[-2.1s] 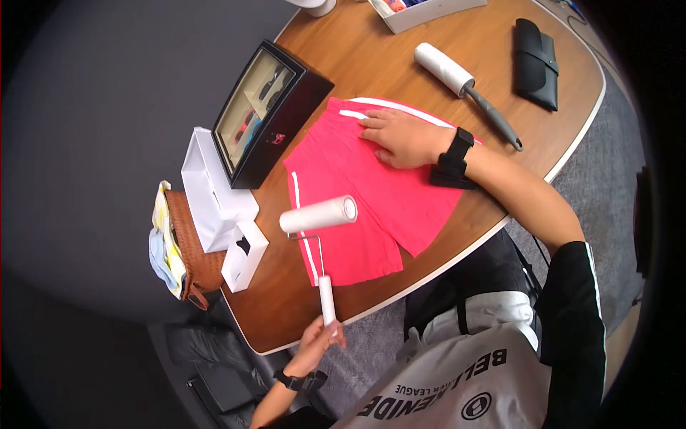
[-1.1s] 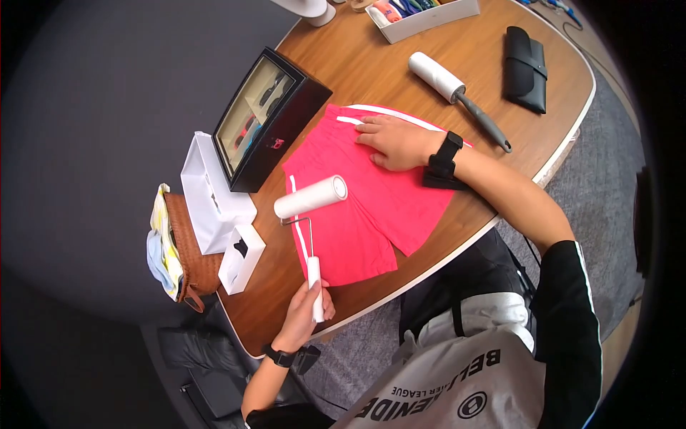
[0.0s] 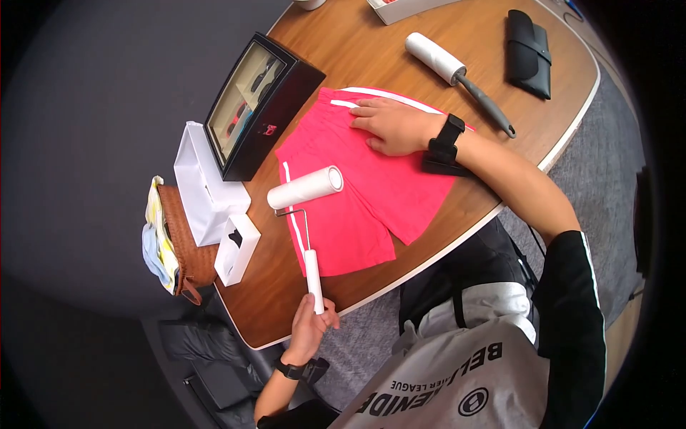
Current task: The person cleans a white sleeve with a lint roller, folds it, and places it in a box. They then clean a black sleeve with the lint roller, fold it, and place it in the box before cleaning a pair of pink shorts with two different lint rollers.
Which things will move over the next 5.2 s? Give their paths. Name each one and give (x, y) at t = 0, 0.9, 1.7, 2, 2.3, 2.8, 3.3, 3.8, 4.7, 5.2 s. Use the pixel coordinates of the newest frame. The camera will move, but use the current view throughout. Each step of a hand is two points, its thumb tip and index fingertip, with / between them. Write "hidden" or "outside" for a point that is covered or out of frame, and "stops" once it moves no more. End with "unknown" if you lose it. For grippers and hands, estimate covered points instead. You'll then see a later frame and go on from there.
wide lint roller with white handle: (305, 188) (312, 228) (303, 176) (321, 245) (328, 271) (357, 254) (350, 184) (350, 235) (322, 225) (314, 182)
left hand: (308, 295)/(324, 303) (312, 323)/(329, 330) (320, 270)/(329, 280) (343, 328)/(346, 338) (344, 339)/(344, 356) (357, 330)/(352, 344) (346, 271)/(343, 286) (344, 313)/(343, 323) (312, 302)/(319, 312) (305, 258)/(314, 269)

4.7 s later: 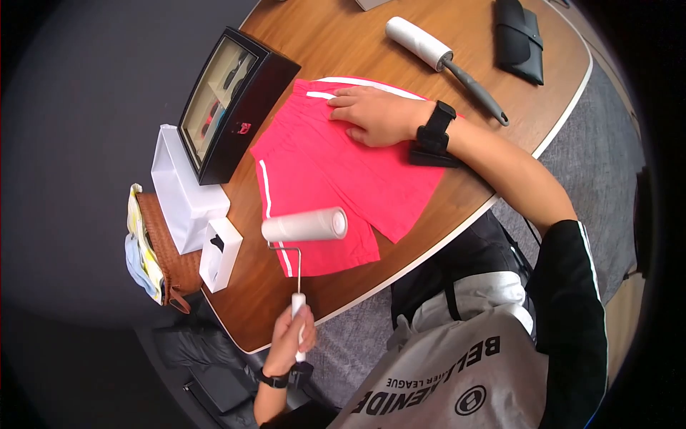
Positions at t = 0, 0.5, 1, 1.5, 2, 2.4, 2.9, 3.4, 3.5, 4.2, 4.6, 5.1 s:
wide lint roller with white handle: (304, 225) (293, 181) (307, 279) (293, 283) (280, 189) (287, 229) (300, 295) (285, 224) (291, 212) (279, 138) (283, 159) (308, 285)
left hand: (301, 307)/(309, 317) (289, 262)/(299, 273) (309, 346)/(310, 356) (291, 354)/(294, 362) (274, 267)/(283, 277) (287, 303)/(293, 311) (296, 360)/(298, 370) (280, 309)/(291, 318) (284, 293)/(293, 302) (274, 212)/(285, 223) (280, 237)/(291, 246) (317, 352)/(318, 362)

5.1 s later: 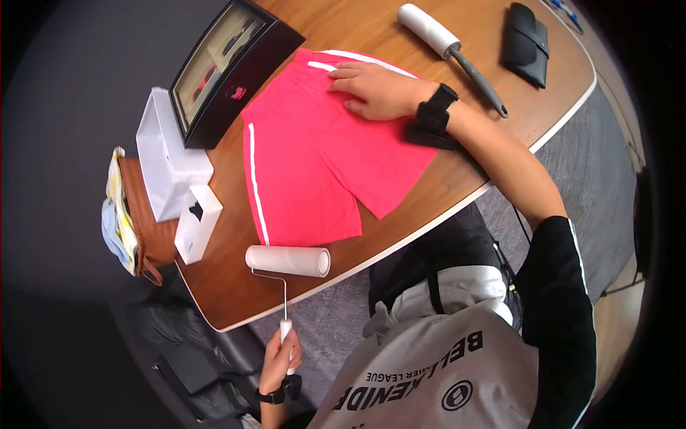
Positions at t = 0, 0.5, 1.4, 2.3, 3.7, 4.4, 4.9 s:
wide lint roller with white handle: (287, 261) (284, 214) (398, 136) (375, 122) (411, 134) (313, 88) (291, 88)
left hand: (292, 332)/(293, 342) (318, 318)/(315, 319) (394, 231)/(379, 226) (394, 240)/(384, 229) (386, 269)/(375, 267) (348, 184)/(334, 176) (266, 199)/(249, 153)
right hand: (350, 106)/(331, 91) (359, 193)/(348, 171) (461, 214)/(446, 218) (467, 214)/(460, 193) (526, 227)/(514, 193) (429, 146)/(408, 115) (203, 261)/(182, 252)

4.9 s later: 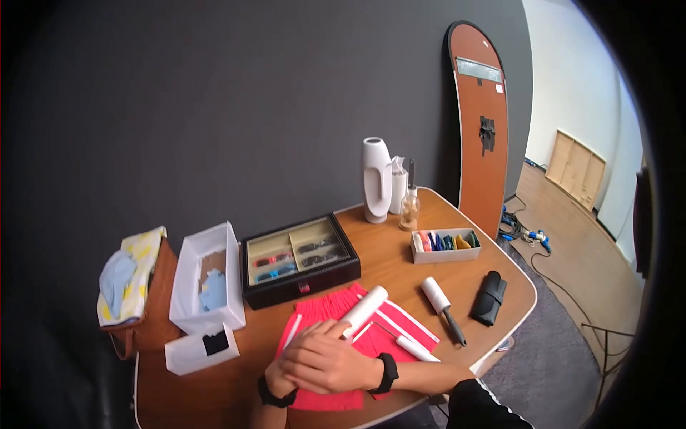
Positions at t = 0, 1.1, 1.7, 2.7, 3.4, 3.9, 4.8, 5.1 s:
wide lint roller with white handle: (363, 311) (363, 311) (363, 311) (352, 311) (380, 290) (392, 263) (380, 241) (381, 238)
left hand: (342, 363)/(353, 336) (332, 372)/(349, 350) (330, 392)/(348, 372) (318, 349)/(317, 338) (299, 337)/(298, 319) (296, 342)/(295, 326) (291, 321)/(286, 313) (297, 316)/(287, 315)
right hand: (294, 380)/(287, 367) (278, 389)/(271, 378) (277, 393)/(272, 379) (363, 343)/(361, 331) (414, 335)/(423, 330) (415, 298)/(427, 296) (396, 281)/(404, 275) (377, 303)/(386, 288)

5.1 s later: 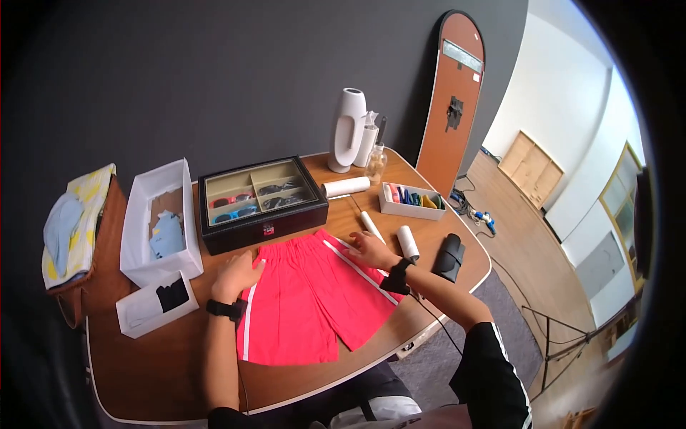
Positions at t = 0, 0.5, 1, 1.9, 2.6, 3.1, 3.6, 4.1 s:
pink shorts with white stripes: (311, 296) (311, 298) (268, 253) (305, 279) (299, 278) (293, 281) (338, 330) (311, 308)
left hand: (264, 261)/(250, 260) (276, 256)/(269, 255) (239, 222)/(247, 227) (261, 238)/(265, 215) (265, 234)/(263, 215) (263, 254)/(259, 239) (256, 299)/(250, 288) (266, 306)/(252, 278)
right hand: (345, 251)/(352, 237) (328, 248)/(331, 249) (276, 269)/(268, 236) (296, 242)/(285, 218) (277, 256)/(260, 254) (291, 261)/(280, 239) (397, 288)/(387, 282) (370, 243)/(368, 240)

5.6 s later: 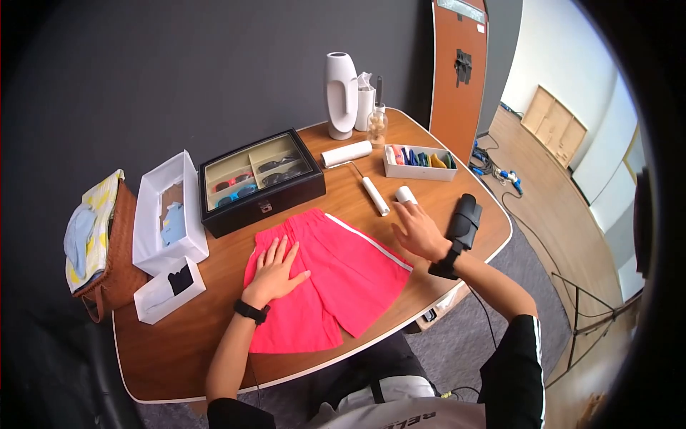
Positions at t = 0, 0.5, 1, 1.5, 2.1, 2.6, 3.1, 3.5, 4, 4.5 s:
wide lint roller with white handle: (346, 153) (343, 154) (347, 184) (319, 267) (291, 241) (301, 248) (373, 290) (357, 284) (286, 236) (280, 228)
left hand: (309, 275)/(294, 243) (310, 276)/(294, 246) (309, 283)/(291, 247) (304, 301)/(280, 245) (300, 298)/(271, 244) (292, 287)/(268, 240) (290, 290)/(269, 242) (290, 290)/(268, 242) (292, 290)/(260, 239) (291, 288)/(256, 234)
right hand: (395, 227)/(395, 202) (368, 197)/(372, 181) (401, 230)/(401, 220) (400, 313)/(390, 287) (367, 279)/(355, 255) (380, 287)/(367, 263) (453, 331)/(444, 305) (441, 326)/(430, 300) (360, 267)/(346, 243) (352, 259)/(337, 235)

